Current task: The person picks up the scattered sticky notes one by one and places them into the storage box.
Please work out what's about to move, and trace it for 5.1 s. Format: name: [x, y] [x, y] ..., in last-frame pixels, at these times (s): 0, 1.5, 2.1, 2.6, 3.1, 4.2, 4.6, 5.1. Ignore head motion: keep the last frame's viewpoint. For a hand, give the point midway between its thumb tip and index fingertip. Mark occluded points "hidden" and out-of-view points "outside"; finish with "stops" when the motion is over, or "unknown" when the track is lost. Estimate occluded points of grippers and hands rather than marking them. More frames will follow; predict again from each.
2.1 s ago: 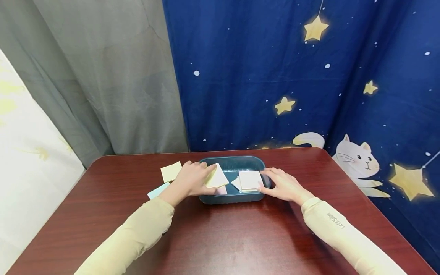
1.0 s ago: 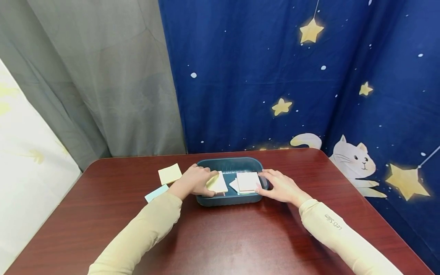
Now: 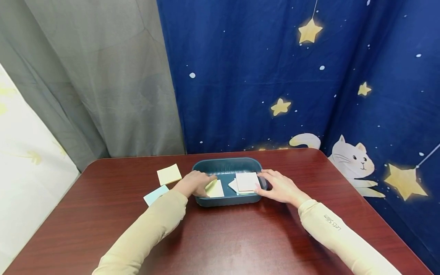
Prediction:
left hand: [209, 190] [212, 184] [194, 171] [169, 178] [163, 192] [158, 198] stops

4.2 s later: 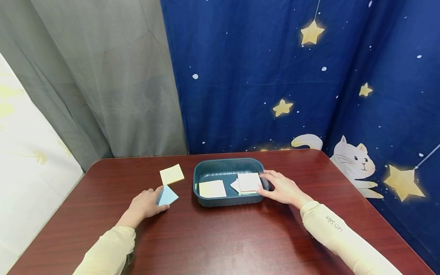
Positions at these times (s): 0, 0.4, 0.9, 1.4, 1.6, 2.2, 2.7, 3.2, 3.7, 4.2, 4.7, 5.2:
blue sticky note pad: [166, 196] [166, 197] [167, 197] [165, 198] [165, 197] [165, 197] [165, 195] [168, 187] [176, 181] [186, 171] [199, 168] [207, 171]
left hand: [161, 198] [161, 197] [161, 196] [160, 196] [159, 197] [159, 196] [159, 193] [161, 186] [169, 179] [181, 170] [194, 168] [203, 170]

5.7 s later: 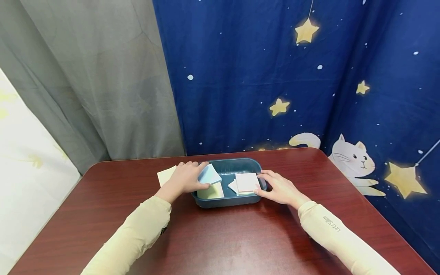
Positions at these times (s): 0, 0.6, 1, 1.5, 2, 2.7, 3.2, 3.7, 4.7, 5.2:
blue sticky note pad: [208, 176] [211, 181] [211, 184] [212, 187] [212, 188] [212, 189] [208, 189] stops
left hand: [205, 175] [208, 180] [209, 183] [208, 187] [208, 188] [207, 189] [207, 178] [182, 174] [164, 182] [164, 183]

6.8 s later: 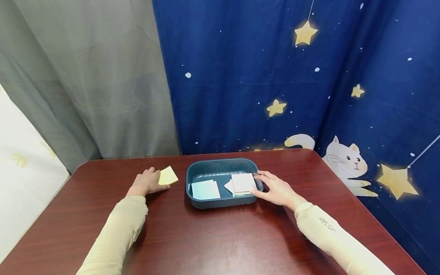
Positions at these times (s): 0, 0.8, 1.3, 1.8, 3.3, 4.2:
yellow sticky note pad: [166, 176] [165, 179] [163, 178] [162, 176] [180, 162] [198, 164]
left hand: [159, 181] [157, 180] [155, 178] [155, 175] [173, 161] [190, 162]

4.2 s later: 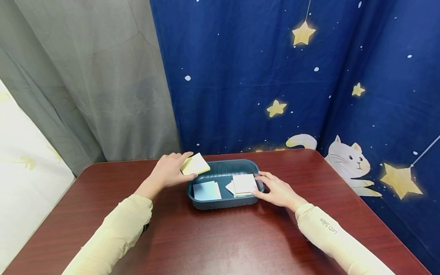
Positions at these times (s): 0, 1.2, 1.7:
yellow sticky note pad: [195, 165] [207, 182] hidden
left hand: [190, 164] [203, 181] unknown

